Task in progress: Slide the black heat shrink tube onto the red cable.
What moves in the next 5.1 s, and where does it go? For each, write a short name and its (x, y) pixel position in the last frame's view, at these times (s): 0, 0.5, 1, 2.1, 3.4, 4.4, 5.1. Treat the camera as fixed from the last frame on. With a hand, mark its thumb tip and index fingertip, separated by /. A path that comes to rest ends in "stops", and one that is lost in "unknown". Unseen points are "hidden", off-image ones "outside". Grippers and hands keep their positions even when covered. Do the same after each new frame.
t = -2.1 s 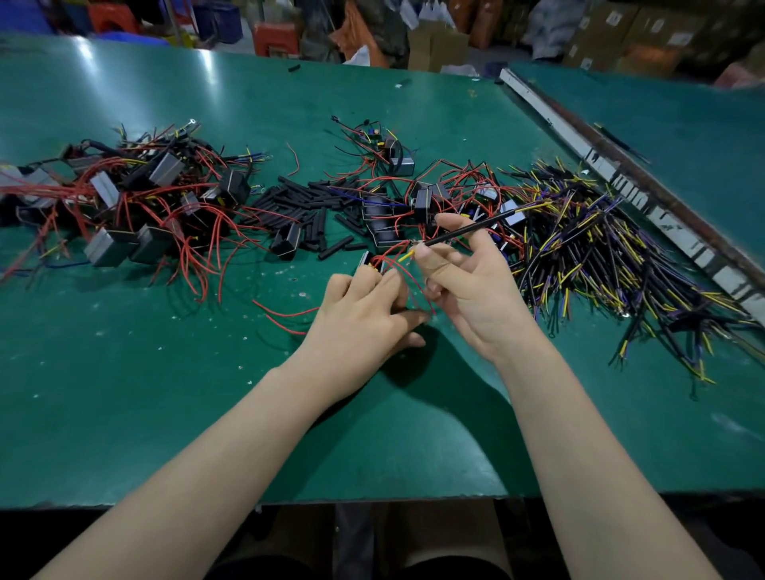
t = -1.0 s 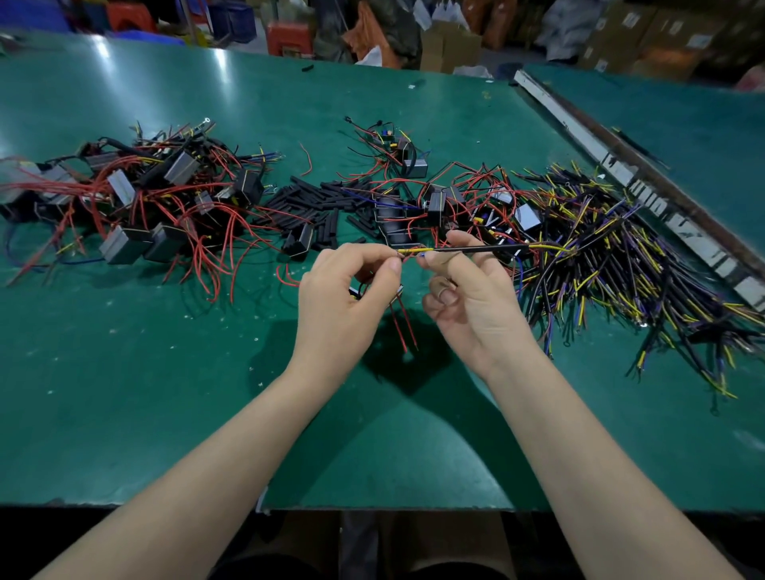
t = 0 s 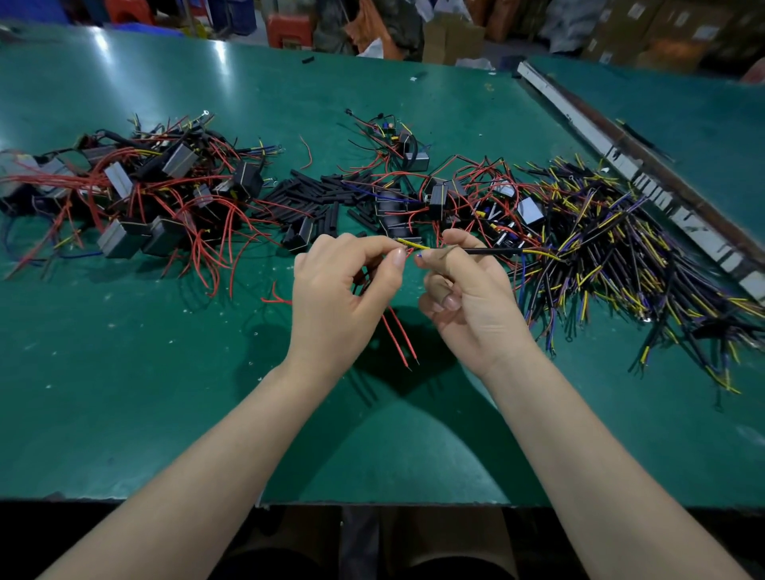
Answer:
small black module with red and black wires: (361, 280) (377, 286) (370, 289) (360, 279) (364, 281) (364, 295) (362, 288)
black-sleeved cable with yellow and purple wires: (478, 251) (479, 254) (471, 245) (480, 256) (473, 267) (483, 252) (469, 287)
left hand: (395, 248)/(401, 252) (389, 263)/(390, 271) (395, 272)/(391, 276) (388, 254)/(392, 259) (381, 264)/(378, 267) (381, 266)/(381, 268) (390, 277)/(394, 279)
right hand: (417, 256)/(441, 236) (409, 257)/(445, 235) (411, 252)/(439, 225) (415, 237)/(422, 239) (412, 259)/(403, 257) (408, 258)/(410, 252) (418, 263)/(404, 266)

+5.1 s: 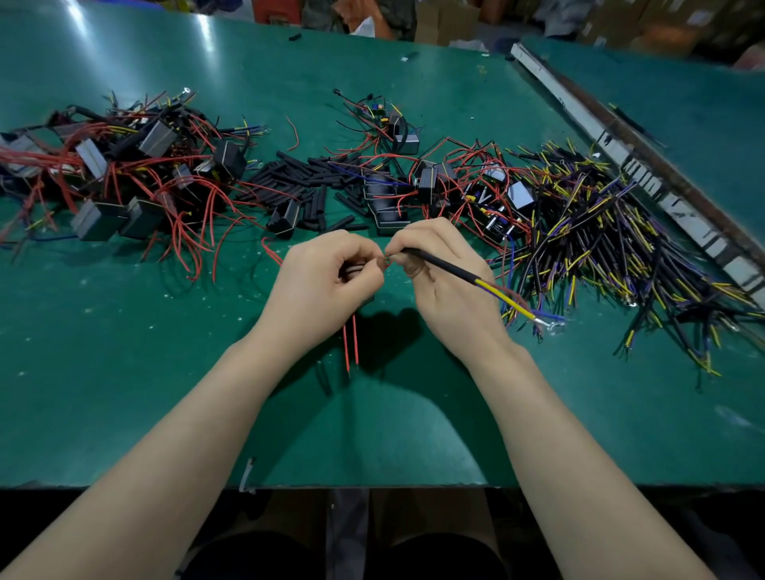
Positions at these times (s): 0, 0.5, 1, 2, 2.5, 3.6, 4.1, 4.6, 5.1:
small black module with red and black wires: (349, 273) (349, 275) (355, 270) (357, 275) (345, 272) (365, 292) (371, 290) (370, 287) (410, 255)
black-sleeved cable with yellow and purple wires: (457, 271) (472, 226) (468, 217) (434, 275) (463, 198) (484, 192) (506, 200) (506, 195) (495, 204)
left hand: (377, 262)/(381, 264) (380, 260)/(384, 262) (380, 248)/(377, 249) (377, 267)/(381, 269) (391, 267)/(396, 269) (373, 238)/(380, 235) (325, 228)/(319, 210) (402, 279)/(396, 252) (363, 264)/(367, 263)
right hand: (405, 247)/(391, 250) (398, 244)/(391, 247) (394, 244)/(390, 253) (401, 259)/(388, 258) (397, 253)/(396, 253) (430, 215)/(440, 230) (458, 209)/(465, 225) (445, 207)/(450, 217) (506, 210)/(504, 210)

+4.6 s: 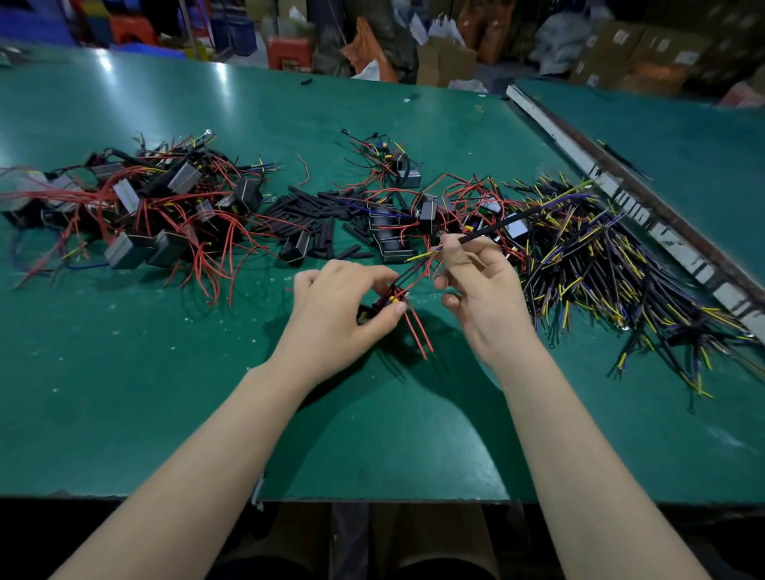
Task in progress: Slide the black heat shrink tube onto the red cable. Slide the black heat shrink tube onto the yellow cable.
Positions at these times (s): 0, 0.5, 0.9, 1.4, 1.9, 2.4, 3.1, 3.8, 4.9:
small black module with red and black wires: (374, 310) (411, 280) (407, 366) (381, 334) (376, 332) (325, 275) hidden hidden hidden
black-sleeved cable with yellow and purple wires: (497, 226) (489, 234) (481, 238) (497, 241) (505, 237) (482, 247) (476, 235) (481, 269) hidden
left hand: (403, 303)/(398, 277) (367, 289)/(371, 288) (420, 325)/(415, 302) (373, 270)/(369, 289) (372, 263)/(373, 269) (339, 282)/(370, 252) (414, 282)/(407, 270) (386, 278)/(390, 277) (384, 260)/(390, 277)
right hand: (443, 237)/(447, 247) (499, 239)/(497, 239) (451, 249)/(451, 241) (456, 245)/(470, 229) (457, 241)/(474, 241) (440, 246)/(440, 246) (456, 234)/(452, 250) (401, 281)/(395, 281) (407, 265)/(407, 267)

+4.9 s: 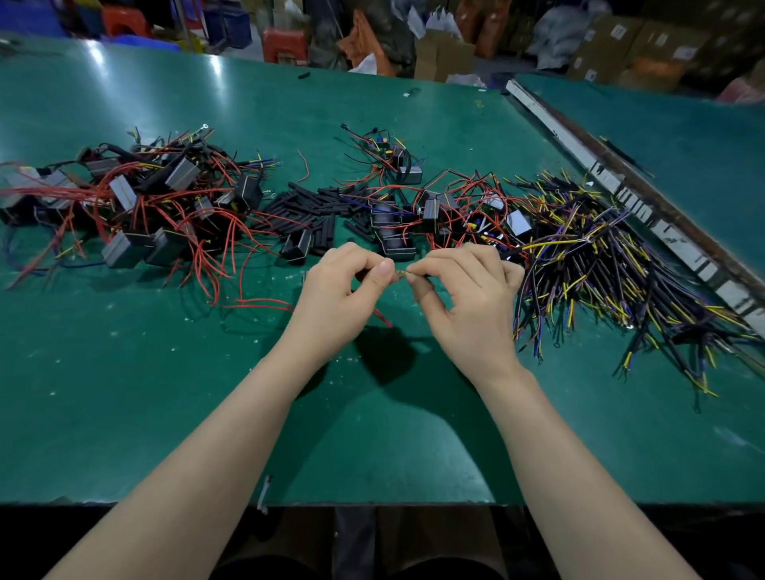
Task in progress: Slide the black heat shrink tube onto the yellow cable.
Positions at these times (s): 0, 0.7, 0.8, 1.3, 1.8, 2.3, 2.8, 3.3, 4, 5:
small black module with red and black wires: hidden hidden hidden hidden hidden hidden (298, 315) (351, 286) hidden hidden
black-sleeved cable with yellow and purple wires: hidden (506, 281) (508, 281) (519, 292) (518, 289) (519, 292) (510, 296) (476, 277) (457, 297) (440, 310)
left hand: (389, 260)/(395, 277) (385, 267)/(391, 276) (385, 266)/(388, 277) (399, 272)/(402, 280) (389, 269)/(386, 275) (393, 280)/(394, 280) (393, 282)/(392, 287) (390, 260)/(392, 269) (388, 277)/(405, 287) (341, 240)/(336, 255)
right hand: (414, 266)/(413, 267) (417, 271)/(417, 271) (415, 277)/(415, 276) (424, 269)/(419, 267) (414, 276)/(412, 274) (411, 285)/(401, 280) (413, 272)/(410, 274) (417, 268)/(428, 250) (412, 297)/(419, 261) (403, 309)/(399, 311)

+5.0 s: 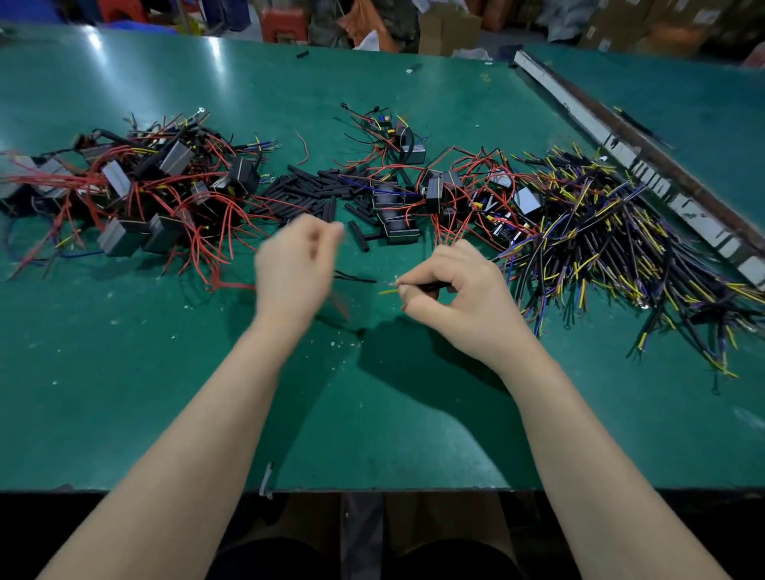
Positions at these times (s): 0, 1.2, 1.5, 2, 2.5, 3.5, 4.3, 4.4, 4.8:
small black module with red and black wires: hidden (259, 287) (270, 255) (308, 300) (314, 301) (318, 306) (316, 308) (316, 306) (320, 302)
black-sleeved cable with yellow and purple wires: (440, 287) (466, 261) (477, 303) stops
short black heat shrink tube: (357, 236) (357, 236) (357, 236) (348, 236) (379, 181) (382, 197) (386, 212) (384, 204) (373, 194)
left hand: (341, 221)/(337, 237) (363, 253)/(362, 252) (340, 245)/(342, 252) (305, 215)/(314, 205) (328, 221)/(333, 212) (356, 241)/(362, 235) (362, 245)/(368, 243) (354, 239)/(360, 235) (349, 238)/(341, 229)
right hand: (406, 291)/(401, 293) (449, 258)/(445, 249) (440, 241)/(432, 231) (345, 233)/(354, 215) (380, 182)/(383, 171) (385, 195)/(394, 154) (390, 210)/(381, 173) (391, 201)/(390, 164) (380, 197)/(393, 166)

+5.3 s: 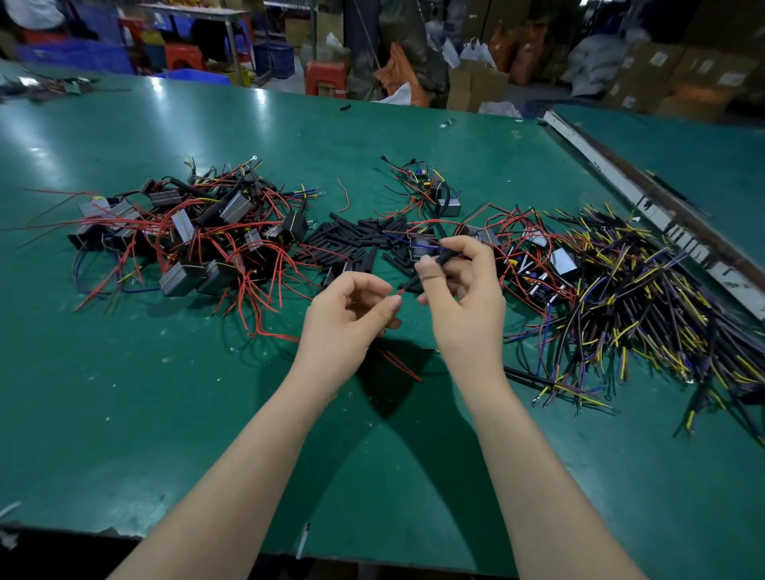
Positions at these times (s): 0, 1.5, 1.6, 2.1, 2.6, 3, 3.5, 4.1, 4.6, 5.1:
left hand: (396, 301)/(389, 292) (398, 311)/(401, 313) (394, 311)/(397, 310) (397, 305)/(396, 318) (389, 302)/(399, 303) (392, 297)/(400, 298) (382, 295)/(392, 299) (395, 305)/(403, 312) (396, 295)/(408, 296) (392, 290)/(405, 297)
right hand: (422, 259)/(438, 242) (420, 262)/(450, 249) (410, 265)/(442, 246) (404, 269)/(432, 248) (415, 266)/(430, 250) (434, 257)/(435, 248) (412, 266)/(427, 246) (405, 272)/(421, 241) (416, 261)/(437, 249) (435, 255)/(418, 261)

